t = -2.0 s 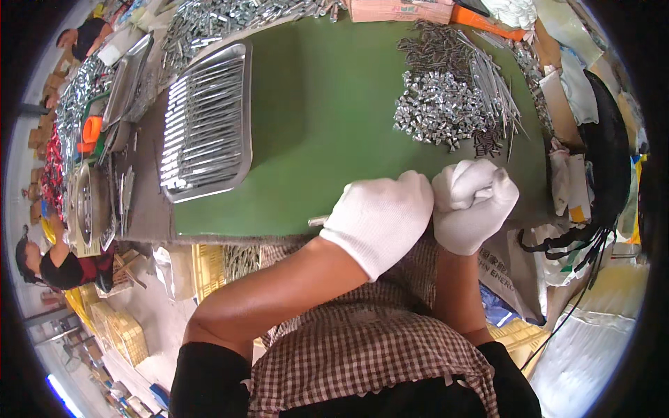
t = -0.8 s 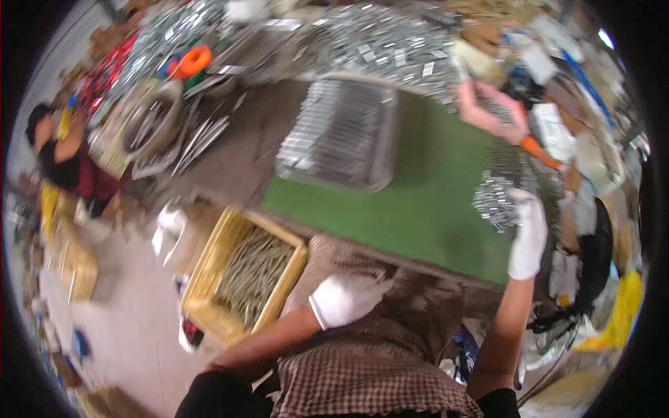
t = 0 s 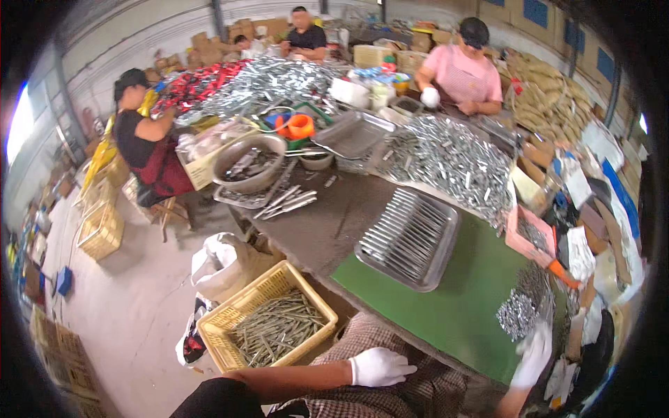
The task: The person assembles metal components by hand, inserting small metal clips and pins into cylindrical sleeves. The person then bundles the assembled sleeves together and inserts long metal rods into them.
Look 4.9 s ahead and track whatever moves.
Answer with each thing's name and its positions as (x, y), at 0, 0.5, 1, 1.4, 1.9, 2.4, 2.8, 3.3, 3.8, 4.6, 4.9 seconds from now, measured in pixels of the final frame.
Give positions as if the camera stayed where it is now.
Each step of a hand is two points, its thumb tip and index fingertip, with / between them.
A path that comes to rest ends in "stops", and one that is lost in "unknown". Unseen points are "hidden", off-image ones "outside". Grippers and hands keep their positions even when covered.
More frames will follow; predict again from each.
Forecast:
bundle of silver metal sleeves: hidden hidden hidden hidden hidden hidden hidden hidden outside (411, 381) (399, 385)
left hand: (398, 377)/(413, 367) (415, 391)/(425, 376) (399, 368)/(417, 359) (380, 373)/(394, 364) (384, 369)/(395, 362) (400, 371)/(411, 363) (418, 387)/(431, 383) outside outside (415, 381)/(414, 374) (403, 365)/(406, 360)

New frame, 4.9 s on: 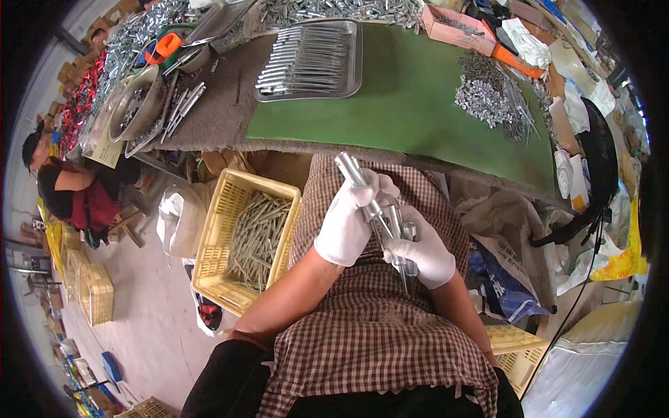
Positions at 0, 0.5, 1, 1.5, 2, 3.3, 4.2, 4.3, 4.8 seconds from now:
bundle of silver metal sleeves: (387, 222) (396, 210) (376, 194) (386, 231) (382, 255) (405, 238) (399, 240) (405, 241) (382, 235)
single silver metal sleeve: hidden hidden hidden hidden hidden hidden (517, 359) (510, 336) (395, 226)
left hand: (371, 190)/(375, 186) (365, 137)/(366, 153) (355, 187)/(371, 170) (394, 226)/(402, 200) (389, 221)/(412, 218) (407, 228)/(421, 209) (403, 232)/(422, 214) (402, 229)/(425, 214) (390, 228)/(404, 210)
right hand: (386, 244)/(387, 219) (398, 227)/(390, 187) (388, 200)/(397, 166) (398, 198)/(395, 172) (396, 233)/(385, 208) (473, 357)/(467, 361) (524, 357)/(525, 345) (523, 324)/(517, 310) (404, 207)/(410, 187)

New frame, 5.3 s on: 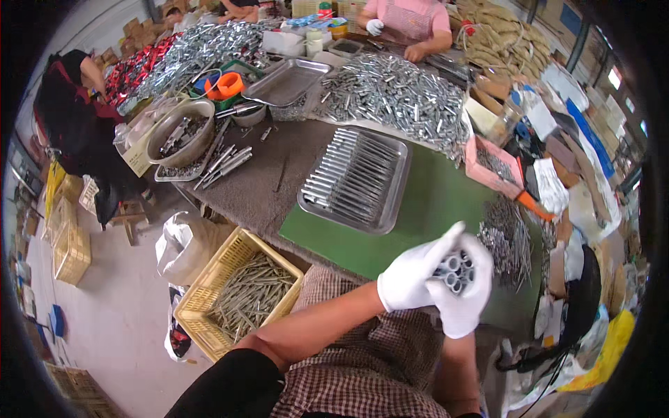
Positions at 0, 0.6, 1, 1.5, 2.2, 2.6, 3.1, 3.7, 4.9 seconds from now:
bundle of silver metal sleeves: (453, 271) (365, 262) (326, 251) (340, 259) (332, 266) (336, 268) (336, 266) (342, 265) (350, 269)
metal rod with thick end: hidden hidden (333, 199) (377, 164) (357, 202) (352, 221) hidden hidden hidden
metal rod with thick end: hidden hidden hidden hidden hidden hidden (336, 195) (365, 154) hidden
left hand: (452, 291)/(458, 225) (370, 267)/(355, 233) (323, 241)/(321, 229) (321, 237)/(331, 236) (325, 244)/(328, 249) (319, 240)/(327, 242) (317, 239)/(324, 242) (321, 241)/(332, 239) (332, 255)/(344, 239)
right hand: (426, 285)/(470, 243) (398, 223)/(403, 192) (334, 202)/(337, 197) (364, 174)/(368, 145) (353, 215)/(350, 177) (346, 237)/(337, 217) (334, 197)/(338, 187) (358, 157)/(358, 122) (327, 202)/(322, 184)

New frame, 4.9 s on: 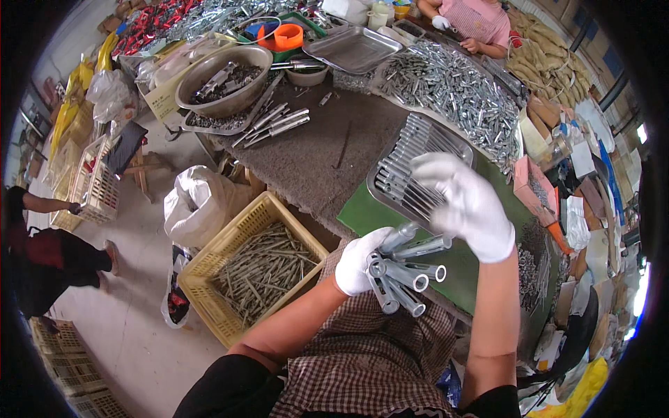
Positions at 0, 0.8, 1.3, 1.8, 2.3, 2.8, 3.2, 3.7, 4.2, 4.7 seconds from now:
bundle of silver metal sleeves: (397, 268) (390, 261) (391, 251) (393, 250) (397, 253) (378, 243) (367, 237) (362, 233) (371, 244) (387, 257)
metal rod with thick end: hidden (467, 159) (498, 240) (441, 249) hidden hidden hidden hidden hidden hidden
metal rod with thick end: hidden hidden hidden hidden hidden (404, 177) (499, 177) (444, 197) (433, 230) hidden
left hand: (385, 250)/(394, 233) (386, 235)/(382, 233) (369, 218)/(382, 230) (397, 259)/(391, 220) (387, 238)/(394, 228) (382, 239)/(381, 221) (379, 239)/(375, 226) (382, 240)/(374, 220) (368, 225)/(373, 224) (391, 248)/(386, 242)
right hand: (427, 205)/(422, 183) (459, 163)/(472, 134) (480, 250)/(498, 220) (434, 252)/(441, 228) (437, 230)/(438, 198) (401, 179)/(408, 171) (500, 175)/(508, 136) (432, 215)/(439, 178) (421, 247)/(425, 225) (397, 202)/(403, 192)

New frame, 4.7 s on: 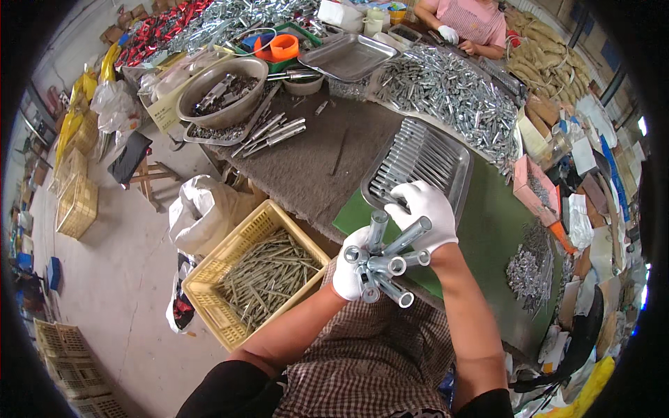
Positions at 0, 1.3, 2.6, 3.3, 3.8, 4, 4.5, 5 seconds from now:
bundle of silver metal sleeves: (382, 261) (402, 247) (402, 248) (393, 235) (383, 236) stops
metal rod with thick end: (397, 201) (460, 207) hidden hidden hidden hidden hidden hidden
metal rod with thick end: hidden hidden (407, 178) (500, 174) (405, 238) (401, 240) hidden hidden
left hand: (385, 253)/(380, 246) (395, 261)/(387, 223) (395, 266)/(383, 224) (400, 255)/(376, 211) (405, 253)/(379, 209) (407, 252)/(380, 209) (397, 255)/(372, 216) (397, 256)/(372, 216)
right hand: (389, 206)/(395, 197) (436, 224)/(450, 167) (402, 179)/(407, 167) (502, 169)/(516, 120) (407, 242)/(398, 202) (401, 242)/(387, 209) (438, 171)/(435, 161) (400, 171)/(405, 161)

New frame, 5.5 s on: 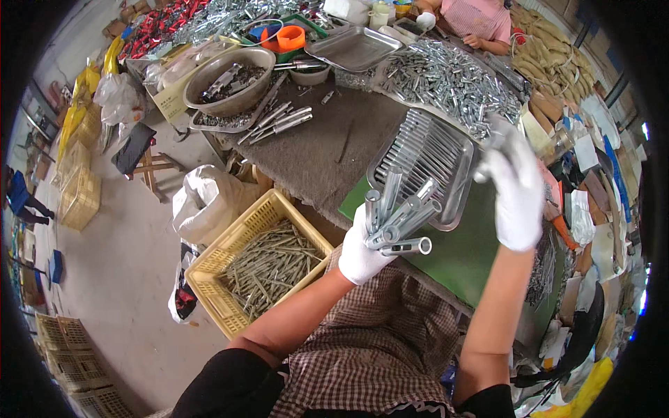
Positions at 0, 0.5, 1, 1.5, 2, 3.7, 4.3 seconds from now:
bundle of silver metal sleeves: (393, 222) (390, 218) (392, 217) (394, 216) (396, 212) (507, 190) (501, 198)
metal rod with thick end: (489, 144) (490, 183) (504, 221) (446, 226) (441, 228) hidden hidden
left hand: (407, 243)/(382, 202) (399, 240)/(380, 200) (409, 240)/(382, 198) (410, 238)/(382, 200) (409, 235)/(379, 197) (495, 201)/(506, 182) (504, 228)/(508, 177)
right hand: (487, 152)/(487, 127) (511, 177)/(498, 167) (502, 219)/(512, 187) (433, 234)/(450, 210) (439, 237)/(445, 208) (510, 304)/(520, 296) (519, 287)/(527, 279)

